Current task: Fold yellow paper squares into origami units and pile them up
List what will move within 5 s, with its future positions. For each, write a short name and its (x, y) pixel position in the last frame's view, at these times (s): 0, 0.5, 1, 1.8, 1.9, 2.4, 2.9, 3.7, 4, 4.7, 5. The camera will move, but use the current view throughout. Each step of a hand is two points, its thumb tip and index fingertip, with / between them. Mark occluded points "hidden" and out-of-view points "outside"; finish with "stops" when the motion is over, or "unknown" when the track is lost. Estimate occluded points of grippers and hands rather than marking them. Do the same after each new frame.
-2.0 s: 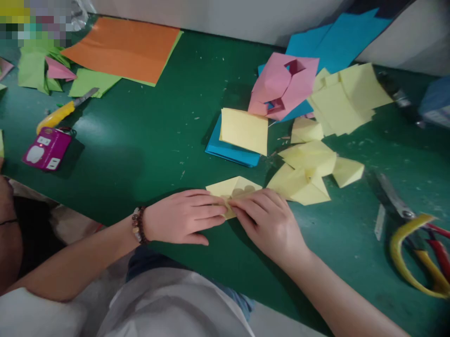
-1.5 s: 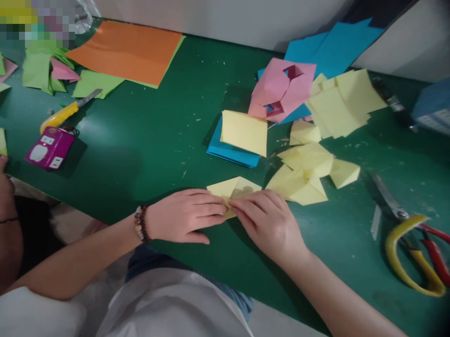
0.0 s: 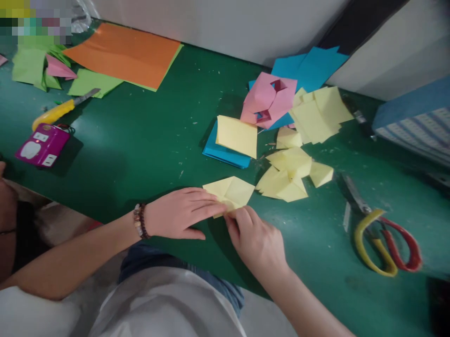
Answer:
yellow origami paper: (229, 195) (229, 194) (230, 194) (222, 197) (220, 196) (225, 202) (220, 198) stops
left hand: (209, 238)/(226, 209) (209, 239)/(226, 204) (209, 239)/(224, 209) (207, 208)/(206, 208) (205, 205)/(208, 208) (207, 212)/(211, 212) (210, 220)/(212, 217) (210, 221)/(219, 217) stops
right hand: (231, 212)/(233, 220) (224, 211)/(230, 220) (222, 223)/(232, 223) (244, 218)/(233, 211) (248, 218)/(234, 210) (243, 220)/(232, 218) (232, 203)/(229, 195) (231, 199)/(229, 193) (231, 200)/(226, 193) (235, 201)/(228, 191) (235, 201)/(225, 194)

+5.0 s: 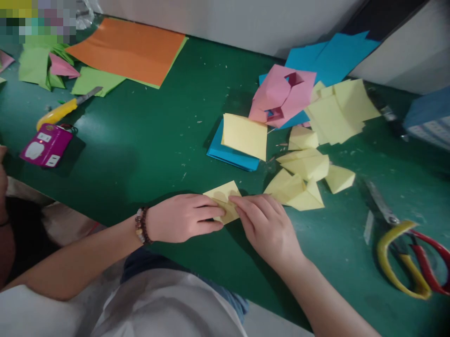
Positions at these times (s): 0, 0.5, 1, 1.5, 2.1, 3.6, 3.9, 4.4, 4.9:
yellow origami paper: (224, 201) (224, 203) (224, 202) (224, 202) (224, 201) (227, 203) (227, 203) (223, 212) (226, 216)
left hand: (214, 228)/(221, 225) (214, 224)/(224, 220) (215, 226)/(219, 224) (213, 226)/(223, 223) (213, 227)/(222, 225) (210, 217)/(227, 215) (211, 219)/(227, 215) (213, 243)/(216, 227) (216, 238)/(216, 219)
right hand: (241, 206)/(230, 198) (242, 206)/(229, 199) (240, 206)/(230, 196) (239, 205)/(231, 197) (237, 205)/(230, 196) (247, 214)/(249, 220) (219, 230)/(223, 242) (237, 217)/(224, 204) (234, 211)/(231, 204)

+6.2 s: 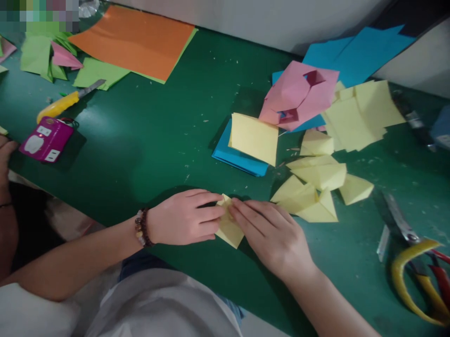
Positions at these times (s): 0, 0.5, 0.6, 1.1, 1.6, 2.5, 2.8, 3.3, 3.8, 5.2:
right hand: (245, 219)/(230, 209) (245, 218)/(230, 209) (246, 218)/(228, 209) (243, 217)/(229, 210) (242, 218)/(230, 210) (237, 203)/(225, 191) (254, 201)/(244, 193) (240, 196)/(234, 194) (249, 198)/(243, 197) (257, 211)/(251, 202)

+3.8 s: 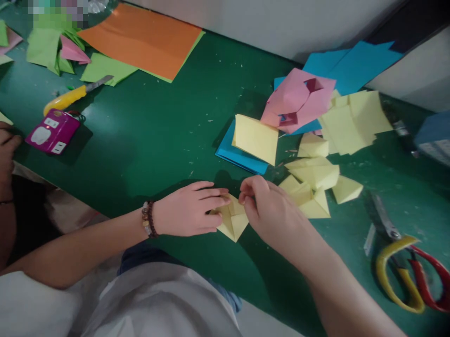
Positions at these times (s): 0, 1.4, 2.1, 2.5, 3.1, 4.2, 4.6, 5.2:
yellow origami paper: (233, 216) (233, 217) (253, 204) (248, 203) (249, 199) (276, 203) (260, 209) (263, 198)
left hand: (217, 226)/(214, 219) (217, 228)/(218, 217) (268, 192)/(229, 189) (265, 185)/(241, 188) (267, 198)/(252, 199) (270, 210)/(270, 204) (262, 207)/(269, 205) (255, 196)/(267, 190)
right hand: (250, 195)/(244, 194) (258, 207)/(252, 198) (281, 203)/(288, 193) (278, 197)/(277, 187) (289, 198)/(287, 181) (306, 190)/(323, 172) (284, 194)/(295, 175) (279, 206)/(288, 170)

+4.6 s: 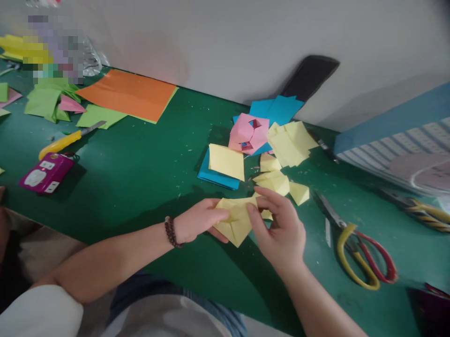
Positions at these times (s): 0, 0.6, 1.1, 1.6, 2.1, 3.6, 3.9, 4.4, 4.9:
yellow origami paper: (237, 218) (238, 209) (238, 204) (236, 203) (234, 203) (242, 209) (238, 206) (240, 207) (238, 209)
left hand: (238, 217)/(245, 214) (231, 208)/(240, 202) (228, 213)/(233, 201) (227, 214)/(234, 201) (228, 201)/(238, 196) (232, 196)/(237, 198) (219, 187)/(234, 193) (218, 190)/(230, 193) unknown
right hand: (251, 204)/(254, 188) (251, 214)/(250, 184) (250, 201)/(254, 189) (239, 205)/(251, 186) (239, 209)/(242, 186) (255, 204)/(260, 206) (251, 202)/(255, 200) (261, 204)/(261, 199) (255, 204)/(255, 202)

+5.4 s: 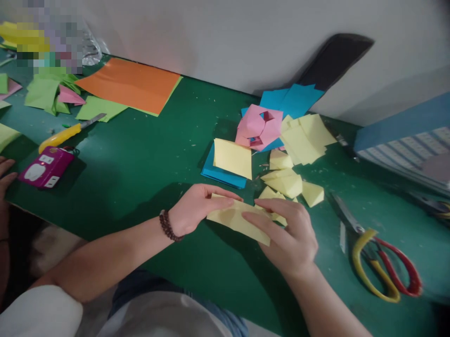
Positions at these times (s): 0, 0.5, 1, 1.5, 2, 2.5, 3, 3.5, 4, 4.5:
yellow origami paper: (239, 218) (235, 218) (238, 216) (240, 212) (245, 220) (245, 214) (247, 221) (246, 227) (244, 216) (246, 208)
left hand: (238, 201)/(241, 201) (239, 203)/(238, 201) (237, 201)/(241, 199) (232, 208)/(245, 201) (231, 212)/(248, 214) (241, 222)/(247, 207) (230, 215)/(238, 198) (238, 215)/(239, 205) (227, 202)/(228, 200) (227, 197)/(231, 190)
right hand: (247, 215)/(244, 215) (250, 214)/(240, 213) (250, 213)/(242, 210) (252, 215)/(238, 210) (250, 217)/(242, 210) (246, 208)/(247, 202) (244, 207)/(242, 192) (245, 211)/(241, 195) (264, 202)/(253, 197) (269, 214)/(252, 191)

